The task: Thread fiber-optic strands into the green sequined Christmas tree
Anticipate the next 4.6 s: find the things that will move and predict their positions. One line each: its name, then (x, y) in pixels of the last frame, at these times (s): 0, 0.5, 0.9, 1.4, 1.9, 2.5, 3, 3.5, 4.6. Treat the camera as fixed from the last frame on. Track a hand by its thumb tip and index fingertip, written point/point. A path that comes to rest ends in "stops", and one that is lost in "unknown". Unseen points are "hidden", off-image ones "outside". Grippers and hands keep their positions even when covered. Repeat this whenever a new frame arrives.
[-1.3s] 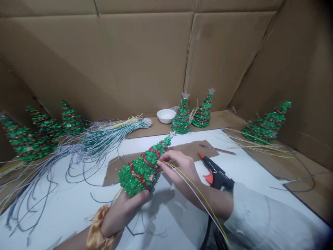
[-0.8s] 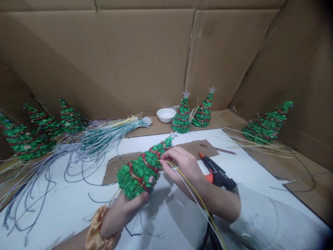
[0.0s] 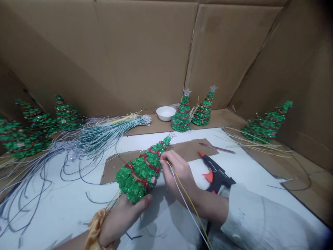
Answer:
yellow and white strand pair: (188, 201) (184, 201) (183, 203) (190, 195) (191, 197) (200, 184) (193, 174) (188, 167) (171, 153)
left hand: (150, 191)/(152, 182) (152, 195)/(151, 182) (152, 196)/(150, 187) (148, 188)/(150, 171) (149, 188)/(151, 172) (149, 187)/(150, 167) (143, 184)/(142, 163) (143, 186)/(144, 166) (143, 179)/(144, 172)
right hand: (164, 160)/(162, 167) (165, 161)/(161, 166) (164, 162)/(160, 169) (161, 163)/(160, 162) (160, 166)/(160, 167) (162, 162)/(166, 165) (163, 160)/(166, 165) (164, 159)/(170, 164) (165, 156)/(165, 162)

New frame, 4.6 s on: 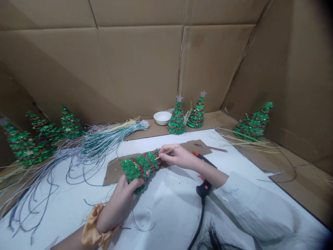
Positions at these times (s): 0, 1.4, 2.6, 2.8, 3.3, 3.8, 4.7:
green sequined Christmas tree: (142, 167) (140, 174) stops
yellow and white strand pair: (166, 153) (166, 158) (162, 168) (160, 168) (160, 170) (159, 170) (158, 172)
left hand: (142, 177)/(143, 171) (131, 190)/(137, 179) (124, 183)/(122, 187) (118, 188)/(114, 199) (107, 197)/(114, 196) (111, 199)/(116, 199) (107, 204)/(116, 204)
right hand: (161, 155)/(161, 161) (158, 161)/(162, 164) (169, 166)/(169, 169) (169, 168)/(167, 171) (167, 168)/(165, 172) (166, 170)/(165, 174) (161, 171)/(162, 172)

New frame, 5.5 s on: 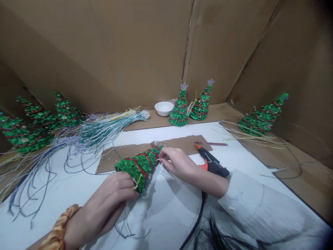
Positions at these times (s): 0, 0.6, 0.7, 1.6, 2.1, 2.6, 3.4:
left hand: (121, 197)/(137, 198) (140, 195)/(150, 189) (139, 195)/(151, 195) (152, 201)/(155, 210) (143, 210)/(156, 215) (143, 209)/(148, 215) (153, 204)/(146, 222)
right hand: (162, 159)/(161, 160) (163, 157)/(162, 159) (163, 156)/(162, 158) (158, 156)/(159, 158) (158, 157)/(157, 159) (155, 157)/(153, 156) (144, 204)/(147, 154)

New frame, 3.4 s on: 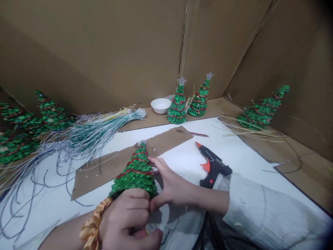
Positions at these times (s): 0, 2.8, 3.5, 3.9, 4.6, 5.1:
green sequined Christmas tree: (137, 174) (136, 176) (137, 188) (137, 188) (137, 188) (139, 183)
yellow and white strand pair: hidden hidden (156, 207) (180, 171) (177, 142) (181, 140)
right hand: (144, 216)/(145, 158) (146, 209)/(147, 158) (163, 221)/(145, 185) (178, 142)/(178, 152) (165, 155)/(168, 154) (164, 150)/(165, 149)

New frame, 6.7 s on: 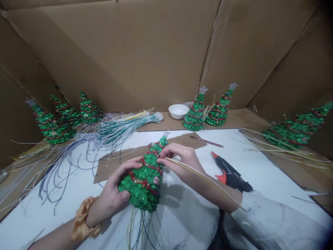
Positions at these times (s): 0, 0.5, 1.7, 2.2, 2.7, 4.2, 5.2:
green sequined Christmas tree: (146, 177) (152, 170) (150, 170) hidden hidden (145, 176) (145, 177)
yellow and white strand pair: (200, 175) (195, 153) (182, 145) (177, 144) (177, 141) (166, 150) (165, 158)
left hand: (128, 197)/(140, 169) (147, 161)/(154, 155) (151, 183)/(162, 176) unknown
right hand: (161, 160)/(162, 162) (167, 154)/(167, 156) (166, 152)/(167, 153) (164, 154)/(164, 156) (167, 147)/(167, 149) (166, 145)/(163, 148) (166, 160)/(163, 156)

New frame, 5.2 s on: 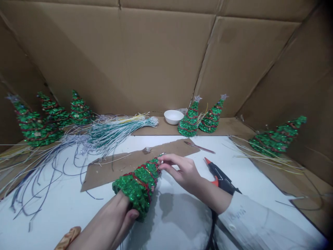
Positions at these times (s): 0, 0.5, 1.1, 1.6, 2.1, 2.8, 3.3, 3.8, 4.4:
green sequined Christmas tree: (139, 185) (139, 185) (141, 189) (142, 191) (142, 193) (141, 193) (142, 193) (139, 197) (137, 201)
yellow and white strand pair: (160, 164) (162, 166) (163, 170) (164, 173) (164, 177) (164, 177) (164, 179) (162, 185) (161, 189)
left hand: (137, 207)/(144, 181) (134, 209)/(143, 196) (133, 203)/(140, 201) (131, 205)/(136, 210) (132, 209)/(134, 219) (129, 204)/(131, 214) (126, 208)/(129, 211) (113, 215)/(108, 230) (113, 202)/(116, 214)
right hand: (162, 167)/(158, 162) (162, 173)/(156, 165) (164, 171)/(158, 170) (166, 174)/(162, 176) (167, 178)/(164, 179) (169, 175)/(166, 171) (167, 171)/(170, 170) (167, 181)/(166, 182) (169, 185)/(165, 186)

